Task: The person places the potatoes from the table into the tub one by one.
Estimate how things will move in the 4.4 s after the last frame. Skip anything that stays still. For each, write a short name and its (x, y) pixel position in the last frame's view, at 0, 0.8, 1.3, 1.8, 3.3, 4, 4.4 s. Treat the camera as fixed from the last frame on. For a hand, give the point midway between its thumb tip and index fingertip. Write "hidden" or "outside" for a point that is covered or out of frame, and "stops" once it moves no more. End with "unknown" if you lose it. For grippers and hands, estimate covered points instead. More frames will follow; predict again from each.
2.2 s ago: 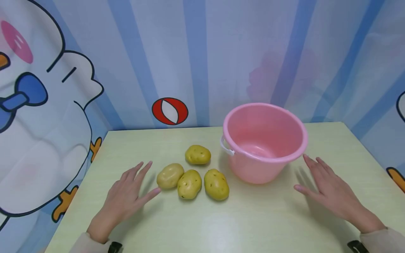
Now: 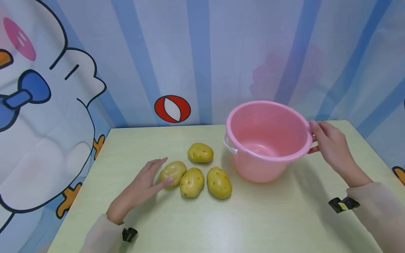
pale smooth potato: (173, 174) (173, 174) (174, 173) (174, 173) (168, 162) (174, 145) (187, 131)
right hand: (299, 125) (295, 116) stops

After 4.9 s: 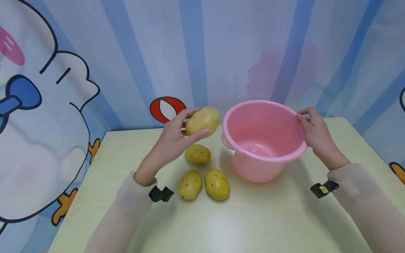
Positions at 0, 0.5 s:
pale smooth potato: (202, 122) (213, 117)
left hand: (204, 121) (213, 116)

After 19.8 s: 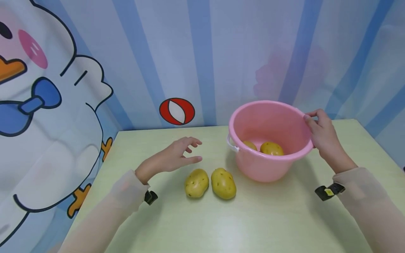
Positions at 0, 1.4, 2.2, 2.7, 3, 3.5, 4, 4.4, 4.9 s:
yellow speckled potato: (197, 183) (197, 184) (198, 184) (197, 183) (196, 182) (195, 176) (193, 167) (193, 164) (197, 153)
left hand: (201, 150) (203, 175) (204, 175) (204, 174) (203, 173) (200, 168) (199, 160) (199, 156) (202, 147)

